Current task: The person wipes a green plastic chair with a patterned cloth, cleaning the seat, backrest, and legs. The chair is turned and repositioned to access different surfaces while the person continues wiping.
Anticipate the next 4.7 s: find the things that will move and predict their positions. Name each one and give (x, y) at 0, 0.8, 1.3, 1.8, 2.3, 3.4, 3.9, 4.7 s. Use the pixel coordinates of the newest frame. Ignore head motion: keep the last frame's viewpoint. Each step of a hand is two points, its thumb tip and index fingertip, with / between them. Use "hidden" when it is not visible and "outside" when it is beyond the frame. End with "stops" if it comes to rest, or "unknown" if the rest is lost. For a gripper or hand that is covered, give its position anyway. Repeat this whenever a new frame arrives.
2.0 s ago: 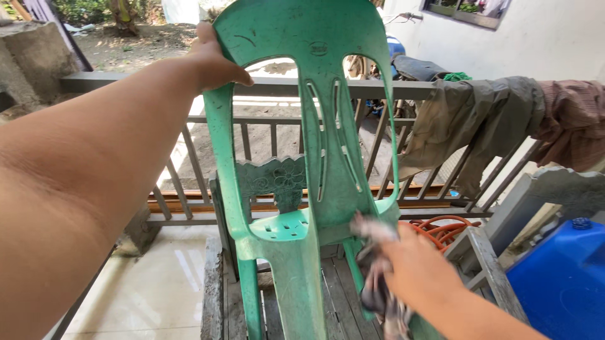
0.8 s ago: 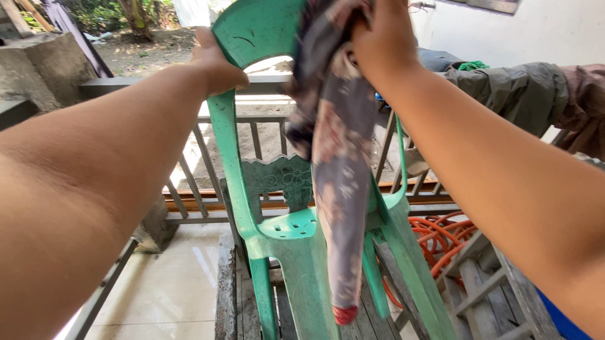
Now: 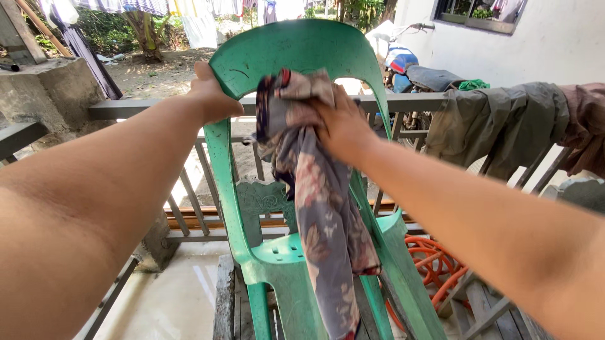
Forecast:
green plastic chair: (317, 212) (330, 211) (333, 208) (340, 207) (340, 209) (329, 205) (326, 212) (322, 214)
floral patterned cloth: (312, 179) (390, 306) (429, 230) (443, 297) (417, 275) (312, 33) (347, 44) (332, 126)
left hand: (242, 110)/(205, 73) (241, 109)/(208, 75) (323, 132)/(270, 105) (343, 144)/(304, 143) (339, 142)/(305, 149) (329, 147)/(299, 150) (322, 157)/(299, 148) (313, 166)/(301, 153)
right hand: (321, 129)/(313, 103) (408, 282)/(402, 255) (393, 172)/(392, 170) (424, 298)/(421, 278) (420, 247)/(418, 245) (294, 34)/(300, 30) (324, 71)/(330, 64) (325, 163)/(324, 149)

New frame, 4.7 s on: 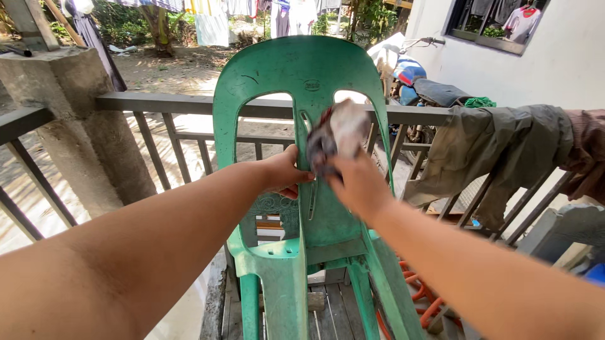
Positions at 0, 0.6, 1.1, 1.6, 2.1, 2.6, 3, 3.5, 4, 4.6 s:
green plastic chair: (323, 225) (328, 224) (330, 220) (330, 218) (330, 217) (326, 221) (328, 215) stops
floral patterned cloth: (337, 137) (337, 223) (412, 270) (415, 282) (402, 238) (415, 272) (345, 284) (348, 293) (368, 323) (393, 295)
left hand: (316, 175)/(306, 161) (316, 176)/(309, 166) (316, 176)/(308, 169) (318, 177)/(310, 170) (315, 174)/(310, 171) (314, 176)/(309, 173) (313, 170)/(306, 169) (312, 172)/(304, 172) stops
right hand: (328, 173)/(328, 160) (344, 240)/(338, 224) (397, 282)/(402, 258) (422, 322)/(413, 295) (405, 301)/(381, 248) (402, 253)/(408, 218) (329, 274)/(318, 253) (315, 250)/(308, 241) (343, 303)/(331, 296) (362, 235)/(365, 223)

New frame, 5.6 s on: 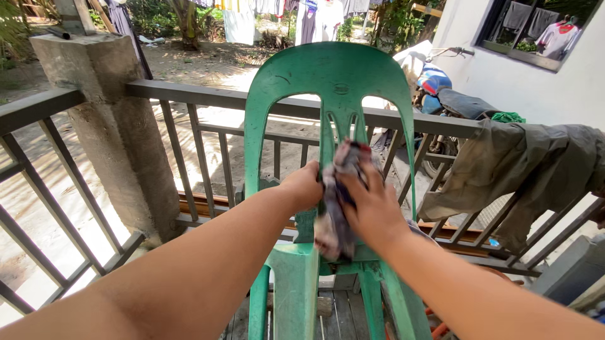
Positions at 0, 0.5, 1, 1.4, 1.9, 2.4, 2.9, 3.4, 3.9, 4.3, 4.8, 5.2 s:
green plastic chair: (336, 227) (340, 217) (336, 221) (334, 219) (334, 216) (333, 214) (343, 214) (333, 214) stops
floral patterned cloth: (338, 200) (347, 124) (345, 219) (354, 247) (361, 250) (338, 263) (360, 173) (338, 151) (313, 105) (394, 122) (399, 228) (393, 257)
left hand: (324, 183)/(318, 172) (324, 192)/(318, 176) (319, 200)/(313, 187) (320, 198)/(312, 185) (318, 198)/(312, 188) (319, 198)/(314, 190) (323, 205)/(313, 191) (317, 233)/(303, 208) (313, 233)/(301, 215) (314, 234)/(303, 218) (314, 235)/(302, 220) (306, 238)/(299, 231)
right hand: (343, 206)/(337, 174) (343, 113)/(335, 91) (355, 213)/(338, 195) (367, 253)/(350, 235) (364, 253)/(349, 231) (333, 260)/(317, 244) (354, 162)/(351, 135) (345, 155)/(338, 128) (312, 126)/(315, 99) (396, 106)/(401, 108) (407, 236)/(408, 237) (407, 317)/(409, 296)

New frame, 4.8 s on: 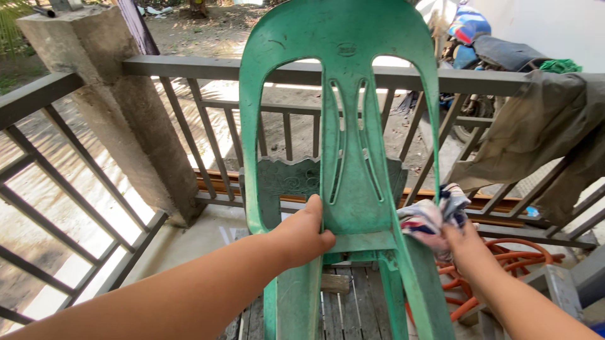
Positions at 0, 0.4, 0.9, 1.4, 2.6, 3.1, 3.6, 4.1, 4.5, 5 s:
floral patterned cloth: (433, 217) (425, 254) (450, 278) (430, 236) (453, 246) (420, 291) (361, 311) (333, 276) (342, 307) (343, 310)
left hand: (330, 236)/(316, 217) (321, 236)/(313, 227) (298, 234)/(307, 228) (298, 234)/(315, 225) (330, 238)/(318, 228) (330, 228)/(319, 220) (337, 225)/(321, 214) stops
right hand: (443, 229)/(443, 227) (443, 326)/(444, 300) outside/(472, 328) (445, 327)/(436, 284) (453, 257)/(466, 237) (374, 286)/(389, 276) (347, 276)/(351, 277) (346, 267)/(349, 266) (348, 258)/(350, 264) (338, 251)/(337, 248)

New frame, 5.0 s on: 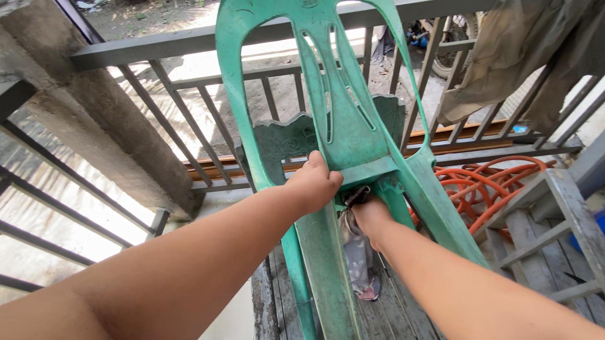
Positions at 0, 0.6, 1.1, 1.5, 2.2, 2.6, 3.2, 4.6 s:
green plastic chair: (350, 153) (348, 152) (349, 152) (343, 151) (340, 153) (341, 154) (340, 153) (338, 159)
floral patterned cloth: (359, 250) (360, 259) (366, 251) (368, 256) (372, 247) (372, 249) (357, 248) (351, 249)
left hand: (334, 173)/(315, 168) (333, 174)/(313, 169) (323, 183)/(325, 180) (312, 184)/(319, 178) (327, 179)/(316, 168) (330, 173)/(309, 166) (328, 175)/(314, 166) (325, 181)/(315, 175)
right hand: (344, 199)/(341, 197) (336, 204)/(331, 200) (380, 204)/(378, 193) (389, 206)/(392, 203) (392, 189)/(386, 183) (392, 193)/(387, 190) (337, 195)/(336, 192) (347, 209)/(352, 208)

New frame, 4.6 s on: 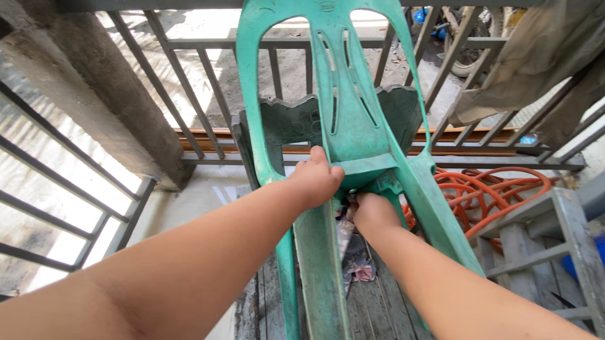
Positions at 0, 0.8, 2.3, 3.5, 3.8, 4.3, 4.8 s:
floral patterned cloth: (354, 247) (361, 230) (350, 167) (352, 154) (352, 187) (365, 198) (379, 240)
left hand: (335, 174)/(324, 166) (332, 182)/(330, 176) (334, 191)/(315, 162) (331, 197)/(310, 165) (335, 197)/(311, 164) (338, 193)/(311, 159) (339, 191)/(313, 159)
right hand: (353, 205)/(358, 204) (386, 183)/(372, 189) (329, 132)/(332, 101) (311, 51)/(316, 24) (331, 113)/(334, 80) (369, 127)/(371, 95) (415, 219)/(416, 207)

